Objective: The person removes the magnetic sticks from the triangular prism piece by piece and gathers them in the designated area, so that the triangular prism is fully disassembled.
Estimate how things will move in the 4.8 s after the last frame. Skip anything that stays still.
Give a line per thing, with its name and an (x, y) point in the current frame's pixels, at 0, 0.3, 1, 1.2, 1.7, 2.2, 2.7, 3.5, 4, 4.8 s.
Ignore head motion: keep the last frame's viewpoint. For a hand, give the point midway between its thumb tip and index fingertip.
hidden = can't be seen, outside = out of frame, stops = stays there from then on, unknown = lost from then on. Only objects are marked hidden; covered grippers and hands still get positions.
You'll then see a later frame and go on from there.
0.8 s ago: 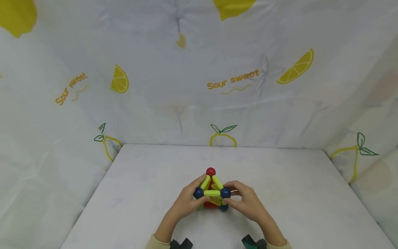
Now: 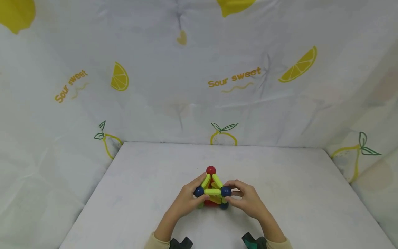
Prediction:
blue magnetic ball: (226, 192) (226, 190) (226, 190) (226, 190) (229, 188) (227, 189) (239, 182) (245, 165) (246, 163) (247, 161)
right hand: (229, 193) (229, 192) (230, 192) (231, 191) (233, 190) (232, 191) (243, 183) (249, 166) (251, 163) (255, 162)

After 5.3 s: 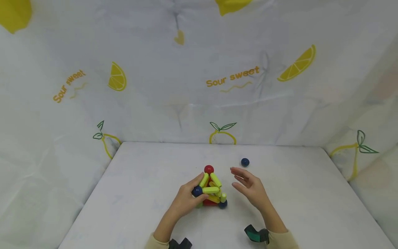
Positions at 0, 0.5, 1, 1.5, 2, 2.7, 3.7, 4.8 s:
short lime-green magnetic stick: (211, 190) (211, 190) (211, 190) (211, 191) (210, 191) (227, 178) (256, 174) (257, 170)
right hand: (237, 177) (225, 187) (220, 191) (218, 192) (217, 193) (236, 180) (266, 170) (270, 169)

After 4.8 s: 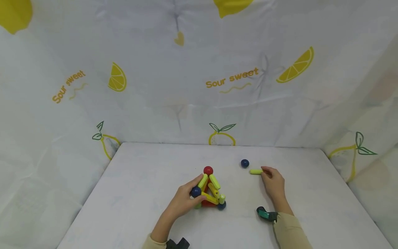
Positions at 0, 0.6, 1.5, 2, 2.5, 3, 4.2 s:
short lime-green magnetic stick: (215, 182) (215, 182) (215, 182) (215, 182) (218, 179) (218, 182) (258, 173)
right hand: (269, 170) (259, 167) (223, 182) (219, 183) (223, 182) (225, 183) (269, 174)

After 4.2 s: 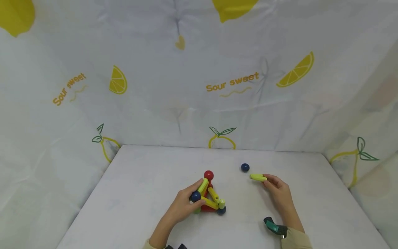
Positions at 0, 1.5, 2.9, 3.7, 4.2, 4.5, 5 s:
short lime-green magnetic stick: (222, 204) (222, 204) (222, 204) (222, 204) (223, 202) (223, 202) (223, 193)
right hand: (269, 178) (270, 180) (232, 188) (223, 202) (225, 202) (227, 201) (230, 193)

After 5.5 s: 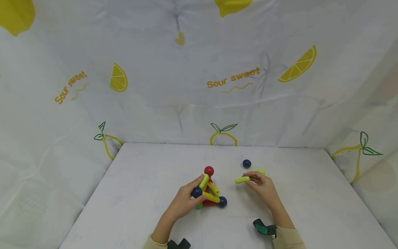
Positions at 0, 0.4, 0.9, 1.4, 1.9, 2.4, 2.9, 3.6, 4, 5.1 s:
short lime-green magnetic stick: (243, 180) (262, 178) stops
long yellow magnetic stick: (213, 188) (213, 188) (213, 188) (213, 188) (213, 188) (213, 188) (214, 189) (217, 186) (221, 185) (274, 173)
right hand: (250, 179) (271, 177) (270, 179) (271, 180) (264, 175) (233, 182) (219, 191) (225, 189) (230, 187) (286, 173)

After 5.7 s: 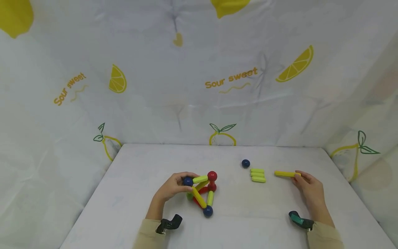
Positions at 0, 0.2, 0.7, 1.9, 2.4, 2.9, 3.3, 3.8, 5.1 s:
red magnetic ball: (212, 176) (213, 177) (213, 177) (213, 177) (213, 177) (213, 177) (213, 177) (214, 178) (227, 171)
right hand: (299, 174) (301, 173) (301, 170) (265, 163) (221, 174) (216, 177) (217, 177) (218, 178) (232, 171)

